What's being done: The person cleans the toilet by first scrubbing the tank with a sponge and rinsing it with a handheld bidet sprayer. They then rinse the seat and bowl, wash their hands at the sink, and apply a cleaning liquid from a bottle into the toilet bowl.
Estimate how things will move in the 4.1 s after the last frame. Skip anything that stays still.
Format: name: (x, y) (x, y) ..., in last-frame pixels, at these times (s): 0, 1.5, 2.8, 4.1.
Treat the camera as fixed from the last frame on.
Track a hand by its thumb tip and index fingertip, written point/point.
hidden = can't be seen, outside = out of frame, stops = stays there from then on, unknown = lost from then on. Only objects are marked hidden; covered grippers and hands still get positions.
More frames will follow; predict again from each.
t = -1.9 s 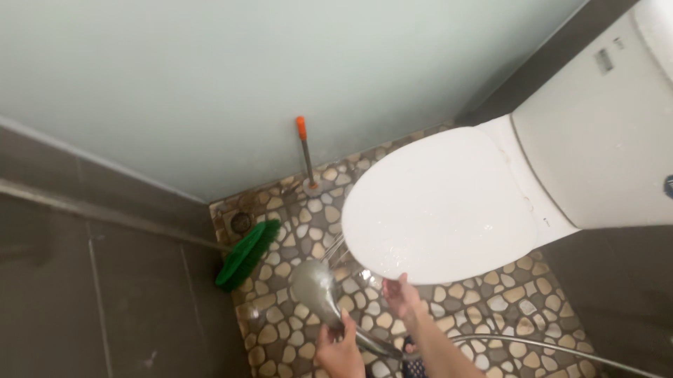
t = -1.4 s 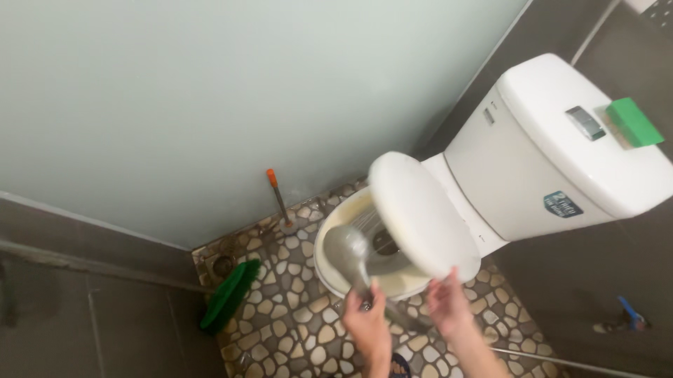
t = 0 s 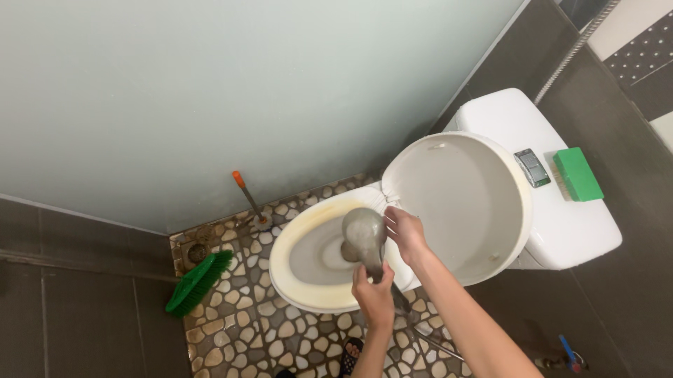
silver handheld shower head: (367, 242) (443, 282) (439, 272) (280, 294)
left hand: (387, 264)/(374, 263) (455, 312)/(441, 298) (451, 305)/(441, 301) (300, 303)/(299, 311)
right hand: (396, 210)/(388, 209) (452, 308)/(438, 307) (425, 338)/(438, 319) (325, 331)/(319, 314)

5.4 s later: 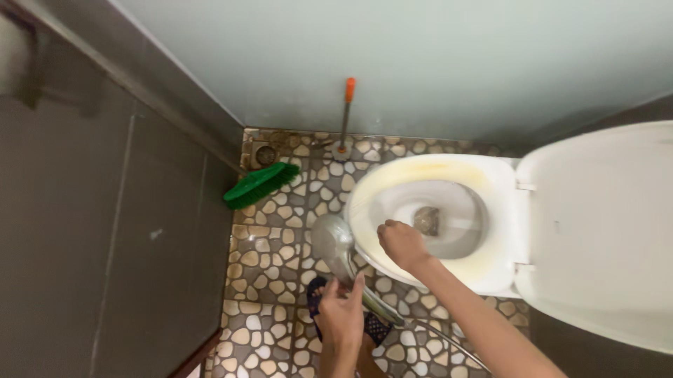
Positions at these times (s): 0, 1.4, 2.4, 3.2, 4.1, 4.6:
silver handheld shower head: (339, 252) (442, 275) (527, 221) outside (566, 346) (564, 305)
white toilet seat ring: (431, 222) (571, 244) (653, 263) outside stops
left hand: (360, 277)/(351, 280) (471, 314)/(452, 317) (551, 254)/(531, 257) outside outside/(532, 360) (543, 344)/(526, 317)
right hand: (384, 238)/(385, 239) (663, 264)/(631, 240) outside outside (638, 371)/(613, 348) outside/(598, 375)

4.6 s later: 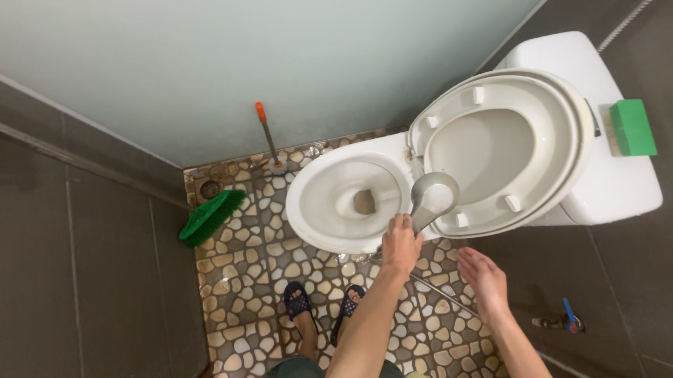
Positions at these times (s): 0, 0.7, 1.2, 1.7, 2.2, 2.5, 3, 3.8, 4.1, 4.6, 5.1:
silver handheld shower head: (431, 202) (335, 216) (315, 241) (368, 212) (376, 190) (387, 199) (419, 197) (439, 168) (447, 148) (503, 212) outside
left hand: (421, 235)/(409, 219) (332, 244)/(328, 240) (332, 261)/(322, 268) (383, 236)/(375, 241) (388, 220)/(376, 219) (399, 232)/(386, 231) (430, 229)/(416, 229) (449, 199)/(430, 203) (458, 183)/(441, 185) (499, 251)/(470, 245) outside
right hand: (476, 257)/(465, 250) (410, 245)/(405, 240) (405, 251)/(400, 246) (432, 249)/(425, 245) (391, 169)/(382, 170) (401, 177)/(392, 179) (438, 178)/(431, 174) (462, 179)/(456, 172) (474, 172)/(466, 167) (530, 218)/(523, 210) outside

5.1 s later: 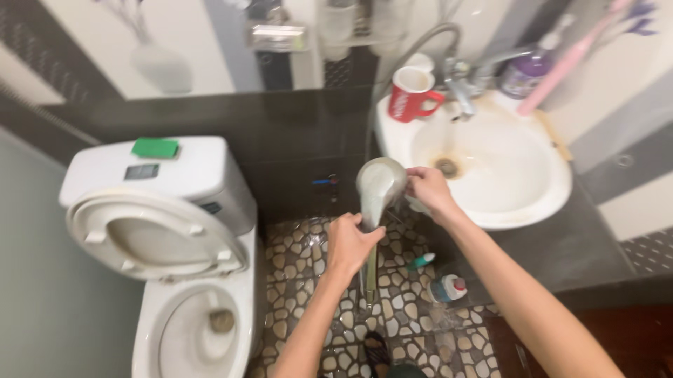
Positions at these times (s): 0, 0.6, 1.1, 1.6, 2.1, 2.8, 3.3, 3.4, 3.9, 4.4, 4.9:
silver handheld shower head: (377, 193) (482, 165) (477, 154) (489, 143) (488, 148) (443, 238) (405, 307) (399, 303) (385, 274) (372, 251) (363, 255)
chrome faucet lever: (505, 56) (505, 56) (505, 56) (510, 59) (509, 70) hidden hidden hidden hidden hidden hidden
teal toilet cleaner bottle: (417, 264) (417, 264) (417, 264) (417, 264) (417, 264) (417, 264) (417, 264) (417, 264) (417, 264) (423, 256) (406, 252)
white bottle cap: (429, 257) (429, 257) (429, 257) (429, 257) (429, 257) (429, 257) (429, 257) (429, 257) (429, 257) (435, 250) (417, 247)
left hand: (382, 228)/(361, 219) (480, 192)/(461, 181) (480, 181)/(463, 179) (491, 170)/(474, 166) (487, 173)/(472, 168) (432, 264)/(420, 241) (393, 327)/(384, 307) (392, 322)/(382, 305) (383, 293)/(375, 288) (374, 268)/(367, 267) (368, 272)/(361, 273)
right hand: (410, 178)/(401, 176) (497, 157)/(482, 157) (486, 141)/(479, 136) (518, 91)/(520, 61) (518, 112)/(508, 103) (550, 244)/(535, 236) (429, 281)/(417, 278) (423, 280)/(412, 278) (405, 266)/(401, 267) (422, 252)/(428, 258) (407, 254)/(414, 252)

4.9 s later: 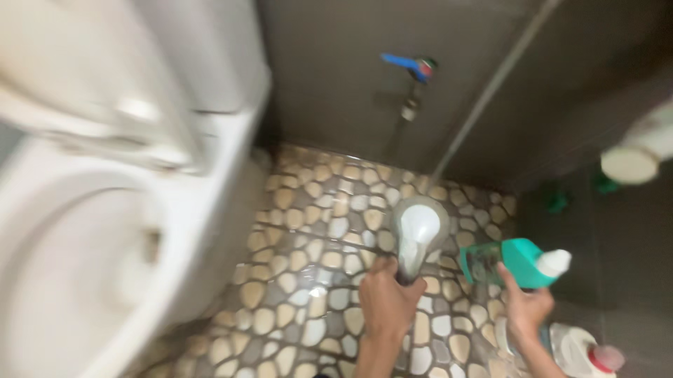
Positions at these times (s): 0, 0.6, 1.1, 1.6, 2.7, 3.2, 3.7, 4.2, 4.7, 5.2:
silver handheld shower head: (417, 234) (57, 8) hidden outside outside hidden hidden hidden hidden hidden
right hand: (504, 269)/(517, 270) (658, 44)/outside unknown

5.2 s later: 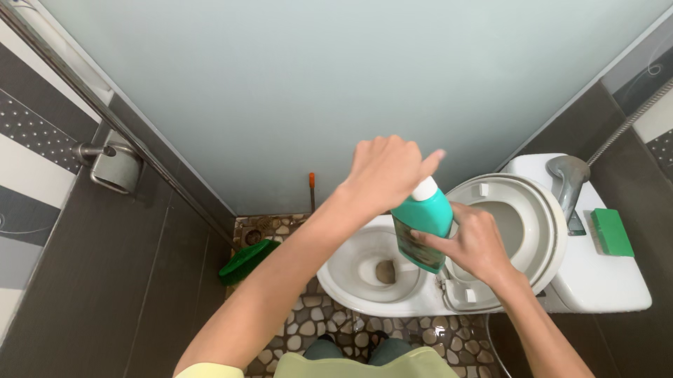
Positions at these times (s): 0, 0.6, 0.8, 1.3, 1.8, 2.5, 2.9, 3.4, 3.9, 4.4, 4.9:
teal toilet cleaner bottle: (423, 227) (422, 229) (423, 228) (421, 231) (422, 223) (432, 220) (458, 223) (487, 182) (505, 159) (430, 246) (397, 273)
white bottle cap: (423, 187) (422, 194) (418, 190) (419, 186) (418, 180) (395, 139) (421, 197) (439, 179) (381, 192) (333, 203) (277, 278)
left hand: (440, 159)/(402, 178) (436, 173)/(407, 183) (427, 144)/(405, 170) (435, 197)/(424, 188) (439, 159)/(396, 173) (403, 149)/(392, 147) (439, 242)/(436, 202) (472, 207)/(455, 172) (505, 200)/(476, 182) (348, 188)/(348, 196) (284, 260)/(289, 261)
right hand: (418, 236)/(432, 212) (416, 238)/(432, 214) (417, 236)/(434, 210) (414, 240)/(435, 214) (417, 231)/(436, 212) (428, 229)/(446, 211) (459, 244)/(467, 220) (445, 235)/(505, 195) (430, 179)/(461, 170) (425, 265)/(441, 243) (411, 295)/(413, 273)

